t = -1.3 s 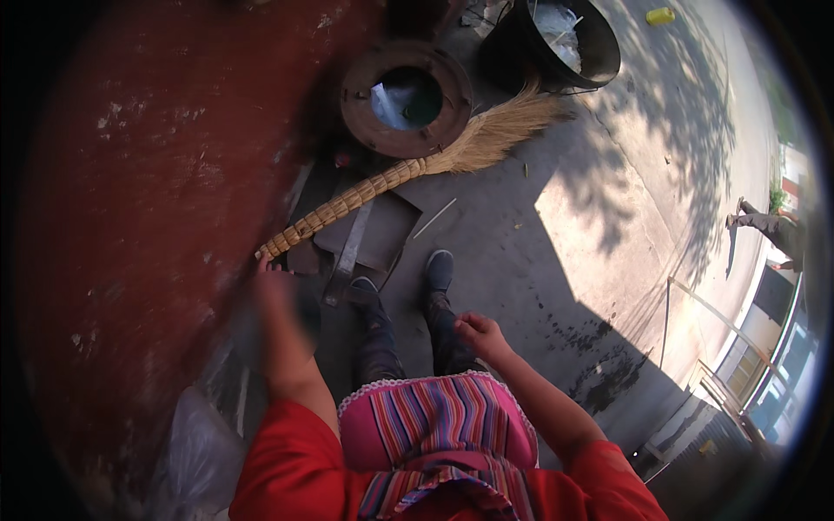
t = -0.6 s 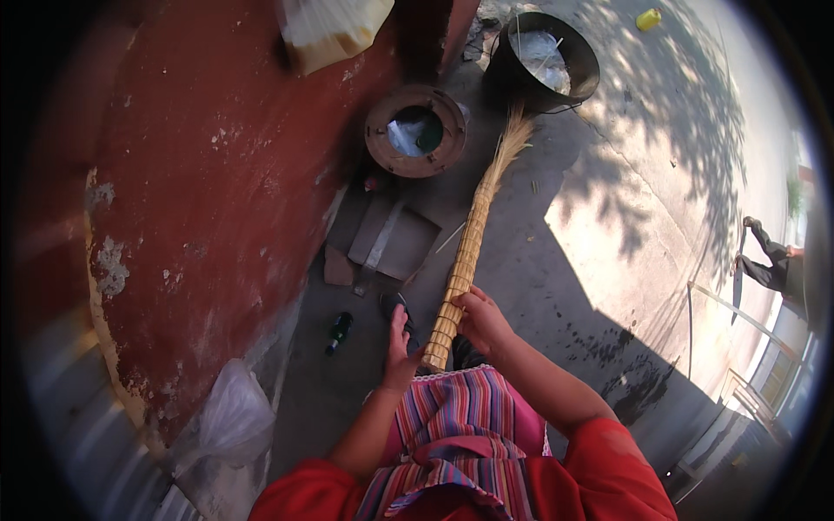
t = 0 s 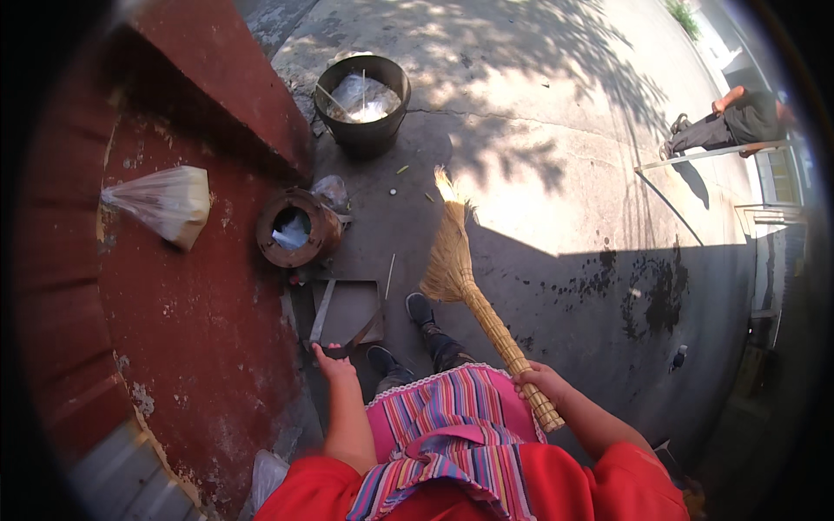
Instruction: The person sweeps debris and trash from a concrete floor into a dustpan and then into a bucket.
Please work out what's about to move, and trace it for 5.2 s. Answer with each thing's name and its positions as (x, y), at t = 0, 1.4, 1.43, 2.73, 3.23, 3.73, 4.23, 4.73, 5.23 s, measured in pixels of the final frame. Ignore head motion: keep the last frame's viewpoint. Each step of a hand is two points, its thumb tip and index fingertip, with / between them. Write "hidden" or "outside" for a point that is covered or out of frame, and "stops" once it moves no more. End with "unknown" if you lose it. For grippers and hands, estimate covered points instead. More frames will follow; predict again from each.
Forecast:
straw hand broom: (470, 293) outside outside outside outside outside outside stops
long-handled metal dustpan: (344, 314) (543, 391) (551, 392) (599, 498) (598, 515) outside outside outside outside
left hand: (311, 345)/(324, 345) (582, 384)/(571, 385) (587, 385)/(576, 386) (631, 490)/(624, 491) (616, 506)/(611, 508) outside outside outside outside
right hand: (518, 380)/(515, 373) outside outside outside outside outside outside outside outside

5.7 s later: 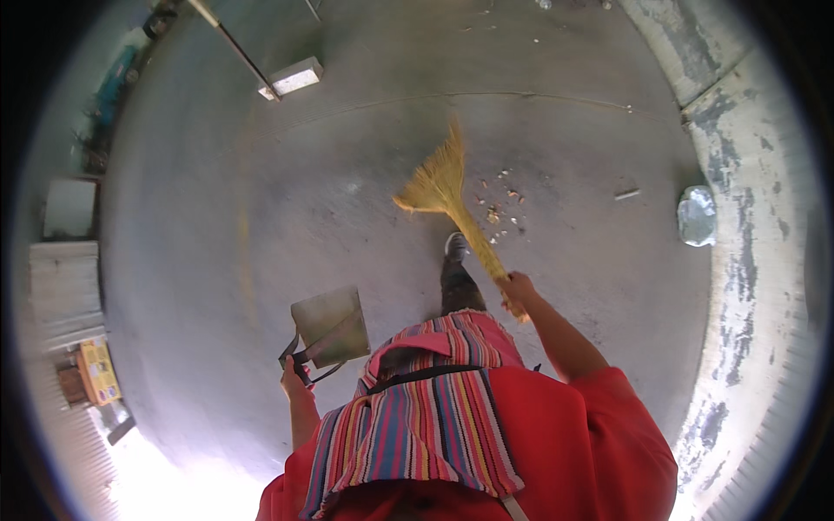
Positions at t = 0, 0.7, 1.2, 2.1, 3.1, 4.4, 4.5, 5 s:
straw hand broom: (459, 215) (501, 207) (476, 85) (500, 3) outside (610, 56) (624, 63) (634, 150)
long-handled metal dustpan: (327, 330) (348, 116) (356, 64) (415, 0) outside outside outside (613, 44)
left hand: (287, 356)/(298, 363) (262, 140)/(272, 150) (311, 64)/(315, 76) outside outside outside outside outside
right hand: (495, 279)/(500, 283) (525, 277)/(525, 279) (497, 140)/(503, 150) (520, 20)/(523, 25) (574, 14)/(581, 18) (578, 42)/(570, 41) (592, 54)/(584, 55) (604, 143)/(593, 143)

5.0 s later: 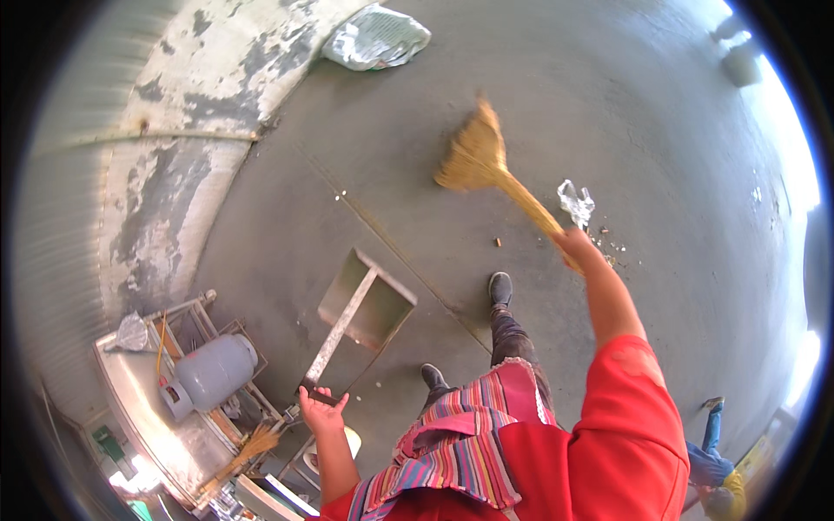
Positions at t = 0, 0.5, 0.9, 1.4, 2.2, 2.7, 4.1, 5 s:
straw hand broom: (504, 180) (490, 270) (557, 244) (614, 265) (633, 317) (611, 183) (645, 220) (608, 187)
long-handled metal dustpan: (364, 302) (415, 233) (375, 272) (402, 229) (584, 111) (591, 111) (592, 120) (592, 122)
crumpled clear plastic wrapper: (575, 203) (575, 203) (575, 203) (575, 203) (575, 203) (580, 190) (537, 140) hidden
thin white plastic strip: (465, 134) (465, 134) (465, 134) (465, 134) (465, 134) (599, 182) (568, 155) hidden
pile of small brown scraps: (609, 247) (609, 247) (609, 247) (609, 247) (609, 247) hidden (566, 154) (548, 145)
left hand: (299, 388)/(311, 390) (265, 347)/(279, 351) (261, 328)/(274, 337) (309, 233)/(320, 245) (566, 112)/(548, 109) (591, 119)/(578, 110) (590, 113)/(577, 103) (590, 111)/(579, 100)
right hand: (551, 234)/(560, 247) (555, 333)/(559, 335) (621, 282)/(625, 279) (658, 362)/(668, 352) (609, 327)/(607, 333) (581, 204)/(582, 214) (597, 262)/(614, 265) (563, 215)/(579, 227)

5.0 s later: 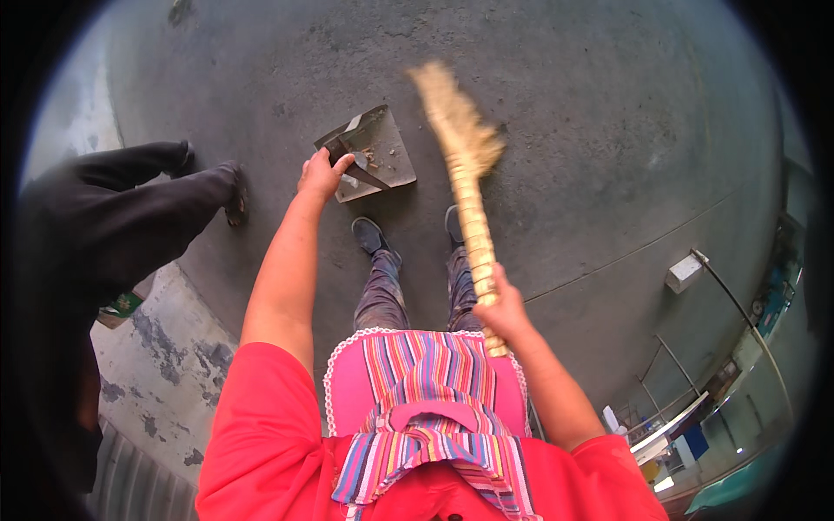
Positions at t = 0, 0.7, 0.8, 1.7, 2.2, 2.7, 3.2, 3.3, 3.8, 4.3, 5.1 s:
straw hand broom: (465, 189) (598, 200) (542, 190) (626, 116) outside (685, 41) hidden (756, 74) outside hidden hidden
long-handled metal dustpan: (366, 154) (349, 194) (336, 213) (259, 206) outside hidden hidden hidden hidden hidden hidden
crumpled clear plastic wrapper: hidden (337, 200) (328, 213) (269, 227) (331, 63) outside outside outside outside outside hidden
pile of small brown scraps: (374, 158) (354, 180) (328, 191) (247, 200) outside hidden hidden hidden hidden hidden hidden
left hand: (351, 157)/(331, 157) (286, 266)/(285, 272) (265, 279)/(269, 287) (149, 292)/(171, 292) unknown
right hand: (481, 306)/(498, 265) (557, 256)/(567, 245) (494, 255)/(513, 242) (584, 151)/(589, 151) (649, 98)/(630, 78) (671, 59)/(672, 61) (765, 91)/(759, 96) (755, 87)/(754, 93) (687, 27)/(683, 26) (767, 93)/(760, 93) (759, 80)/(757, 83)

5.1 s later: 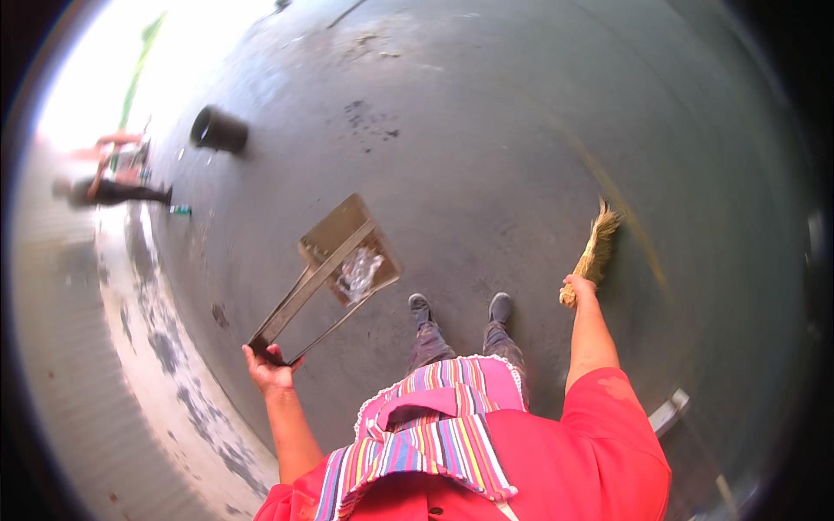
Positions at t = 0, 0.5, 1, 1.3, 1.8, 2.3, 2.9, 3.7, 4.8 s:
straw hand broom: (589, 257) (433, 193) (325, 196) (323, 240) (357, 304) (315, 267) (324, 261) (344, 373) (298, 366)
long-handled metal dustpan: (347, 253) (268, 283) (281, 339) (364, 352) (410, 365) (366, 353) (335, 340) (372, 397) (331, 427)
crumpled clear plastic wrapper: (358, 272) (283, 290) (292, 329) (371, 343) (411, 354) (366, 341) (337, 329) (370, 387) (331, 421)
pile of small brown scraps: hidden hidden hidden hidden (422, 362) (375, 352) (376, 374) (378, 398) (334, 433)
left hand: (240, 345)/(256, 344) (246, 354)/(258, 349) (300, 382)/(306, 372) (405, 391)/(408, 379) (447, 401)/(447, 390) (405, 386)/(406, 373) (367, 386)/(369, 372) (407, 427)/(409, 416) (351, 464)/(355, 456)
right hand: (565, 280)/(568, 281) (443, 217)/(446, 217) (345, 206)/(346, 201) (339, 232)/(342, 229) (351, 250)/(355, 251) (294, 226)/(296, 226) (298, 222)/(300, 222) (323, 340)/(323, 335) (280, 341)/(281, 334)

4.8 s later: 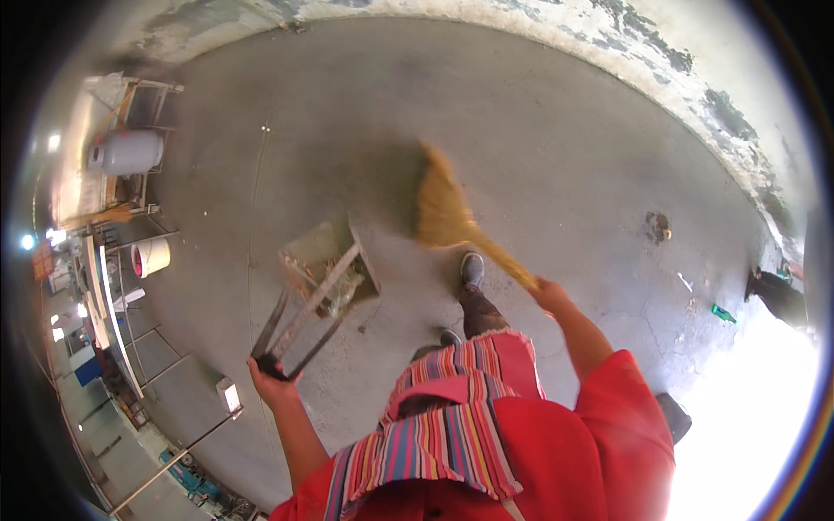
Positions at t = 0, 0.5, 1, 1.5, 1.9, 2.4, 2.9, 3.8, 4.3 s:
straw hand broom: (472, 233) (531, 192) (457, 102) (404, 50) (442, 34) (640, 118) (654, 112) (723, 171) (724, 180)
long-handled metal dustpan: (327, 270) (331, 163) (300, 106) (309, 83) (353, 77) (504, 30) (595, 8) (682, 80) (717, 96)
crumpled clear plastic wrapper: (340, 290) (341, 187) (309, 119) (315, 99) (358, 95) (501, 46) (588, 12) (680, 84) (713, 92)
pile of small brown scraps: (313, 276) (322, 168) (293, 110) (300, 87) (344, 78) (495, 23) outside (681, 75) (717, 93)
left hand: (248, 363)/(261, 359) (223, 250)/(240, 251) (218, 170)/(232, 174) (209, 146)/(226, 150) (250, 115)/(264, 127) outside outside outside/(650, 2) (694, 30)/(689, 32)
right hand: (528, 286)/(533, 282) (581, 294)/(581, 285) (515, 152)/(521, 164) (476, 96)/(477, 91) (492, 60)/(498, 65) (656, 170)/(652, 183) (672, 177)/(669, 185) (726, 223)/(722, 228) (728, 217)/(724, 226)

